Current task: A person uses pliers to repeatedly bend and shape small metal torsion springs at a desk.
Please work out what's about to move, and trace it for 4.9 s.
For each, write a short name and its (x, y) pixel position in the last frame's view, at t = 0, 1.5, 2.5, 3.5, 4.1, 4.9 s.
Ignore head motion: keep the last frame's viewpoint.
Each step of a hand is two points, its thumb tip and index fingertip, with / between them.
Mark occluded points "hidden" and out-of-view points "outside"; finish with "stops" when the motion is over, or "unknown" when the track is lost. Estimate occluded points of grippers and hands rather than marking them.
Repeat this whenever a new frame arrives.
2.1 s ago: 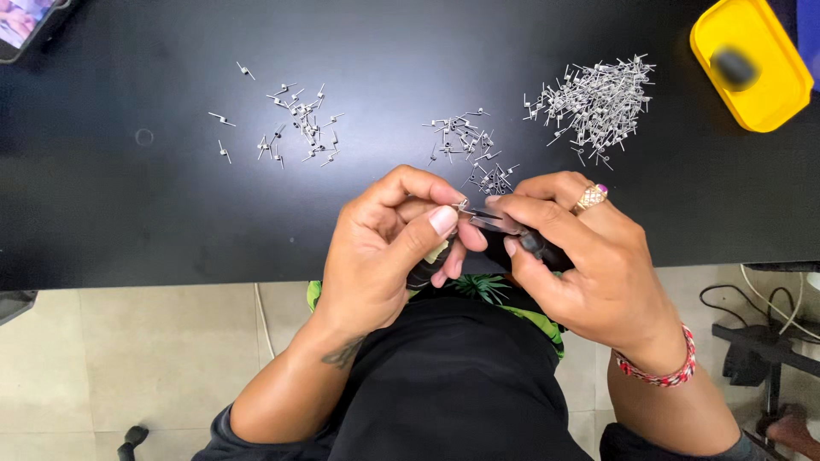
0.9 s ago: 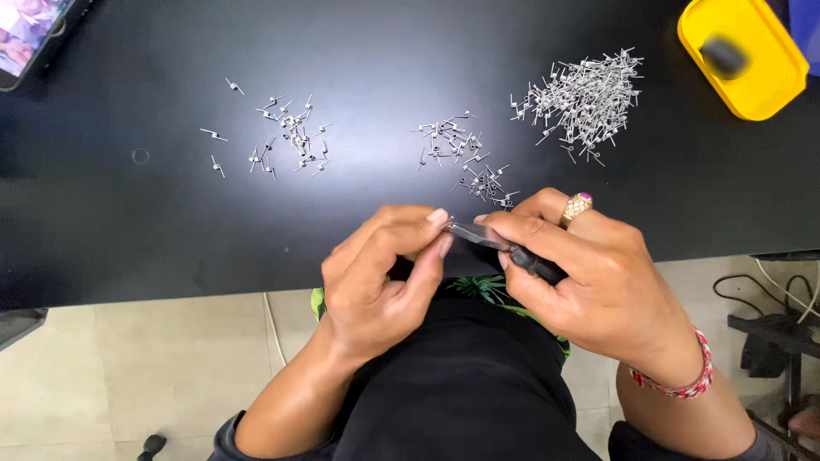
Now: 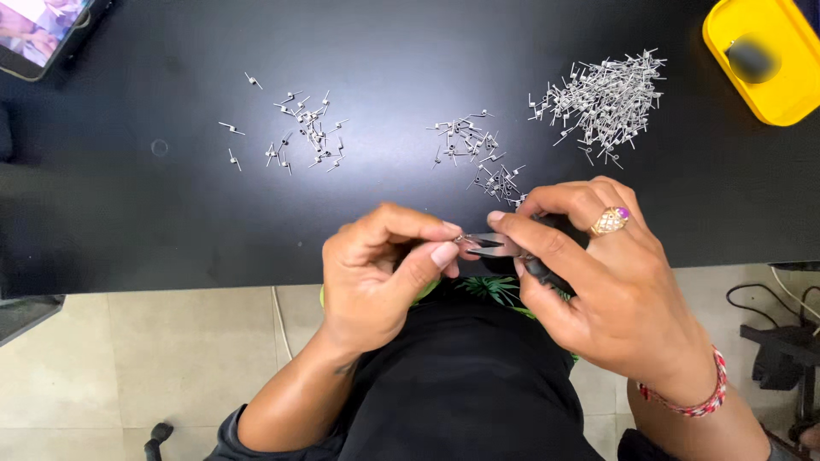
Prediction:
black-handled pliers: (523, 254) (546, 216) (643, 190) (553, 245) (560, 239) (550, 252)
yellow and black handled pin tool: (420, 284) (254, 216) (471, 249) (457, 263) (452, 269) (449, 242)
left hand: (450, 246)/(448, 238) (296, 170)/(282, 163) (496, 244)/(508, 225) (479, 221)/(485, 219) (472, 221)/(477, 221) (482, 236)/(483, 213)
right hand: (523, 251)/(499, 221) (557, 206)/(531, 205) (580, 203)/(610, 191) (543, 250)/(518, 217) (553, 233)/(530, 206) (542, 264)/(520, 227)

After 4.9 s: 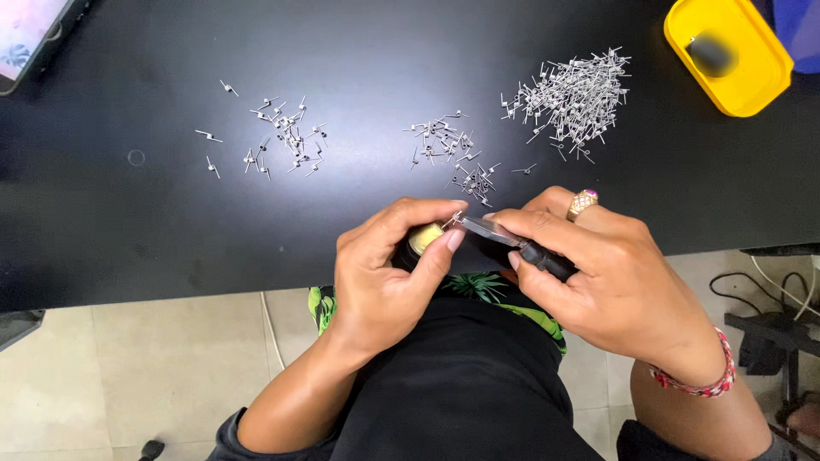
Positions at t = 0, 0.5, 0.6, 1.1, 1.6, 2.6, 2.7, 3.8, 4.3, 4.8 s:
black-handled pliers: (523, 246) (514, 261) (517, 255) (518, 261) (517, 258) (584, 210) (574, 199) (548, 234) (485, 243) (546, 257)
yellow and black handled pin tool: (424, 239) (421, 270) (410, 259) (427, 287) (411, 292) (237, 238) (253, 225) (443, 248) (365, 237) (440, 278)
small metal torsion spring: (456, 215) (454, 234) (454, 226) (456, 237) (448, 244) hidden hidden hidden hidden hidden
small metal torsion spring: (525, 170) (525, 170) (525, 170) (525, 170) (525, 170) (525, 170) (525, 170) (490, 229) (406, 189) (482, 264)
left hand: (456, 233)/(456, 210) (442, 226)/(445, 235) (447, 234)/(445, 228) (447, 253)/(442, 249) (441, 253)/(438, 245) (281, 203)/(255, 186) (241, 176)/(238, 169) (471, 236)/(473, 213) (394, 203)/(396, 190) (469, 271)/(473, 244)
right hand: (516, 258)/(493, 223) (514, 267)/(486, 236) (516, 263)/(489, 233) (513, 264)/(488, 233) (515, 255)/(491, 227) (566, 207)/(567, 201) (565, 190)/(558, 183) (500, 230)/(518, 217) (494, 228)/(471, 230) (492, 267)/(515, 248)

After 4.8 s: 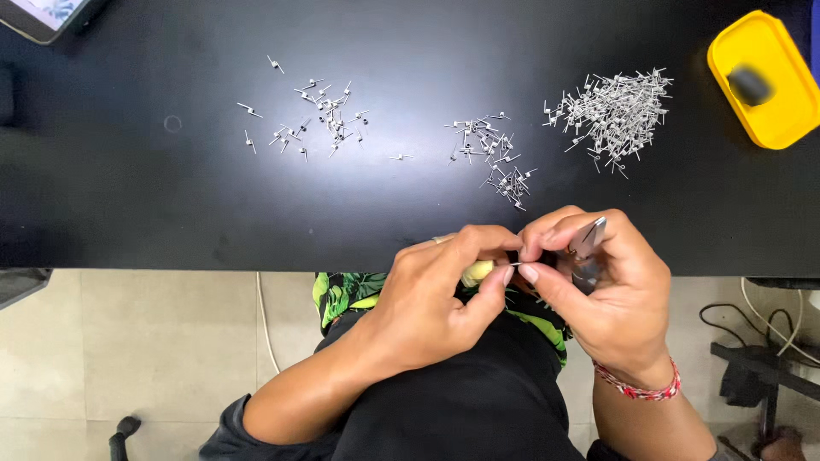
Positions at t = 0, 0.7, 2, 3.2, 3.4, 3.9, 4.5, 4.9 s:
black-handled pliers: (584, 262) (537, 255) (531, 254) (526, 280) (530, 273) (536, 272) (532, 272) (532, 308)
yellow and black handled pin tool: (475, 273) (440, 263) (437, 241) (436, 280) (437, 262) (451, 279) (426, 271) hidden
small metal torsion spring: (516, 264) (469, 215) (471, 218) (469, 254) (469, 240) (476, 244) (475, 257) (462, 309)
left hand: (505, 269)/(512, 242) (458, 223)/(459, 220) (459, 230)/(459, 216) (459, 241)/(459, 254) (467, 257)/(456, 243) (465, 253)/(465, 251) (464, 262)/(463, 254) (454, 300)/(454, 297)
right hand: (527, 267)/(555, 250) (523, 258)/(507, 224) (523, 265)/(506, 227) (526, 282)/(499, 254) (529, 276)/(504, 245) (528, 275)/(510, 244) (529, 267)/(506, 239) (532, 294)/(505, 273)

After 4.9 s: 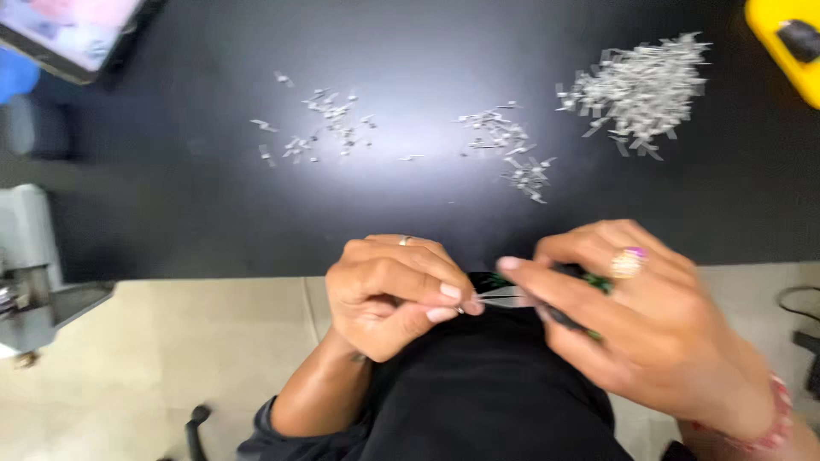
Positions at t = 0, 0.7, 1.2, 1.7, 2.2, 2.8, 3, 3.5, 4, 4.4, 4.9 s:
black-handled pliers: (541, 303) (584, 198) (569, 183) (614, 177) (625, 219) (604, 218) (570, 245) (545, 232) (545, 241) (540, 256) (548, 260)
yellow and black handled pin tool: hidden hidden hidden hidden (487, 257) (469, 243) (444, 255) (450, 258) (440, 230) (443, 263) (457, 266)
small metal torsion spring: hidden hidden hidden hidden (541, 238) (514, 222) (474, 202) (481, 206) (476, 209) (474, 230) (482, 236)
left hand: (454, 299)/(453, 296) (400, 189)/(401, 174) (343, 138)/(351, 129) (339, 136)/(338, 113) (524, 249)/(523, 234) (498, 229)/(503, 218) (463, 211)/(467, 207) (465, 214)/(473, 211) (473, 222)/(470, 200) (466, 224)/(465, 225) (475, 255)/(458, 251)
right hand: (541, 289)/(510, 268) (585, 187)/(572, 183) (580, 175)/(554, 170) (594, 175)/(594, 164) (555, 236)/(583, 211) (556, 234)/(564, 203) (555, 242)/(539, 211) (543, 228)/(517, 200) (548, 242)/(521, 212) (544, 252)/(510, 226) (544, 256)/(513, 228)

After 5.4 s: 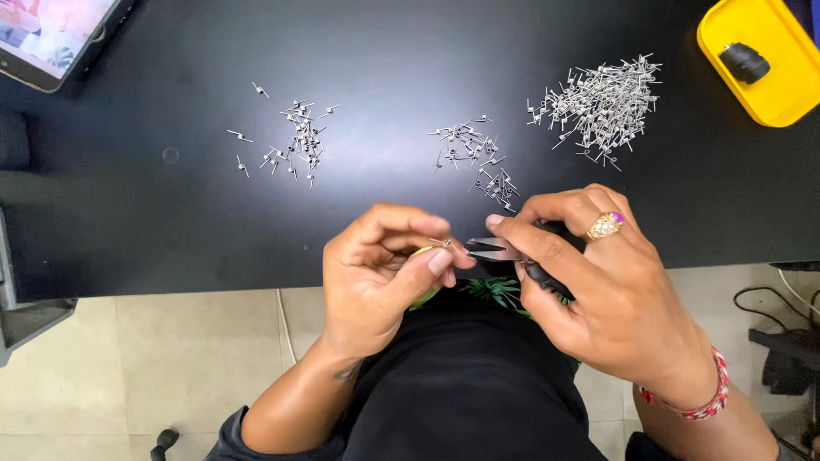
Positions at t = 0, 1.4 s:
black-handled pliers: (527, 260) (576, 234)
yellow and black handled pin tool: (423, 271) (281, 244)
left hand: (447, 255)/(441, 233) (335, 221)/(330, 219)
right hand: (523, 256)/(494, 226) (563, 236)/(550, 223)

